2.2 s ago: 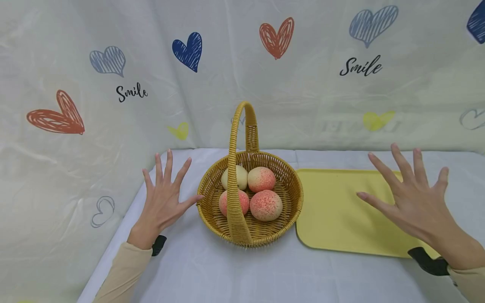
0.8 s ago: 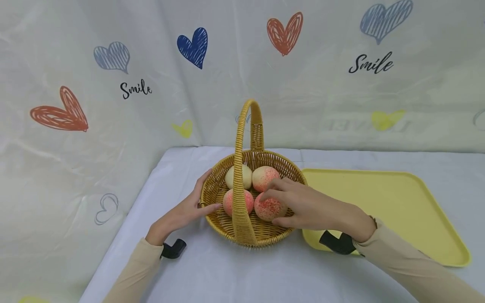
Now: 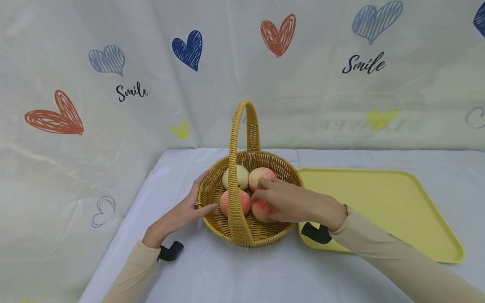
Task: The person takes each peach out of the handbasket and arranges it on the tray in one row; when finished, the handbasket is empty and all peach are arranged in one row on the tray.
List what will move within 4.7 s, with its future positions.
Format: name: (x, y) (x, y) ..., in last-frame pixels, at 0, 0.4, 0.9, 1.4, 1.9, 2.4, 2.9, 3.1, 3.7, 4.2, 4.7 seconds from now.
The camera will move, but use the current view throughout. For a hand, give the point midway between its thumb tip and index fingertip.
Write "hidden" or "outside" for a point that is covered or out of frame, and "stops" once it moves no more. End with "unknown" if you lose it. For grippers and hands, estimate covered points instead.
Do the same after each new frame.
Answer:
speckled pink and cream peach: (265, 209) (266, 210) (265, 212) (278, 190) (341, 162) (333, 183) (320, 196) stops
right hand: (263, 211) (263, 214) (265, 217) (279, 195) (334, 171) (331, 189) (317, 200) stops

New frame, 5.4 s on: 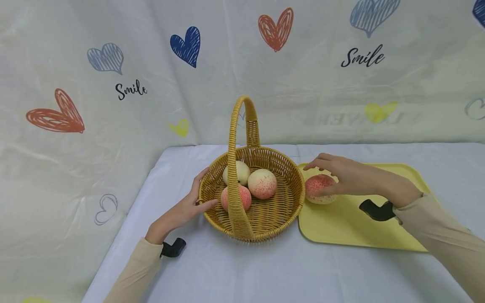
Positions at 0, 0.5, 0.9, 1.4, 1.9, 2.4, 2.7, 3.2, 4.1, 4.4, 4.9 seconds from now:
pink blushed peach: (262, 183) (262, 183) (262, 183) (262, 188) (271, 193) (265, 188) (261, 186) (264, 185) (270, 184) stops
right hand: (315, 184) (281, 171) (262, 180) (260, 191) (270, 200) (264, 190) (262, 192) (268, 192) (273, 191) stops

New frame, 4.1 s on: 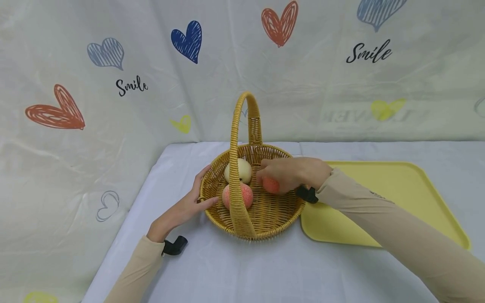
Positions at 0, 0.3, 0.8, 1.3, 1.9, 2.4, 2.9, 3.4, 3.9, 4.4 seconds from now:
pink blushed peach: (272, 183) (272, 182) (272, 181) (276, 186) (359, 162) (381, 186) (367, 189) (362, 185) (363, 190) (362, 190)
right hand: (275, 190) (275, 189) (275, 187) (282, 191) (357, 173) (380, 194) (364, 193) (359, 190) (360, 196) (360, 194)

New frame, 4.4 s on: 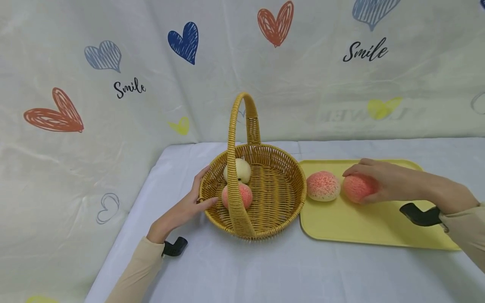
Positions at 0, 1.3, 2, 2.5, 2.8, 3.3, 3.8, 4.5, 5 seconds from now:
deep red blushed peach: (237, 196) (237, 196) (236, 197) (243, 201) (251, 204) (261, 199) (268, 193) (263, 198) (283, 183)
right hand: (359, 192) (313, 172) (239, 210) (243, 210) (250, 207) (266, 200) (273, 194) (263, 205) (284, 193)

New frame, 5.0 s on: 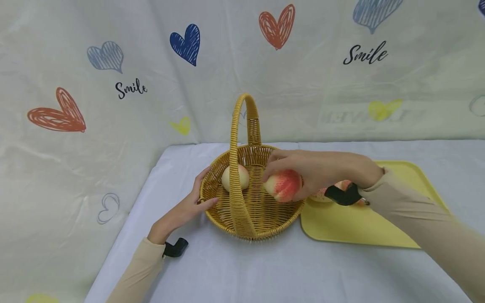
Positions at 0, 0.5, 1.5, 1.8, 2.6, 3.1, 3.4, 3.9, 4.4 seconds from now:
deep red blushed peach: (283, 184) (387, 165) (400, 190) (402, 190) (396, 188) (390, 188) stops
right hand: (284, 194) (385, 174) (398, 194) (398, 192) (390, 190) stops

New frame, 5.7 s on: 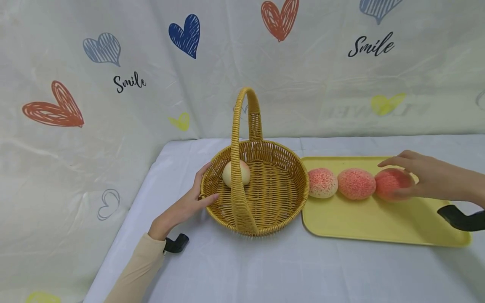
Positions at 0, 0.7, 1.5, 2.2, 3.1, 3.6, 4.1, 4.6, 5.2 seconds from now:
pale cream peach: (236, 174) (236, 174) (234, 177) (237, 187) (241, 192) (251, 192) (300, 168) (429, 161) (452, 183)
right hand: (391, 183) (290, 158) (235, 178) (238, 194) (245, 203) (250, 196) (303, 177) (426, 166) (444, 180)

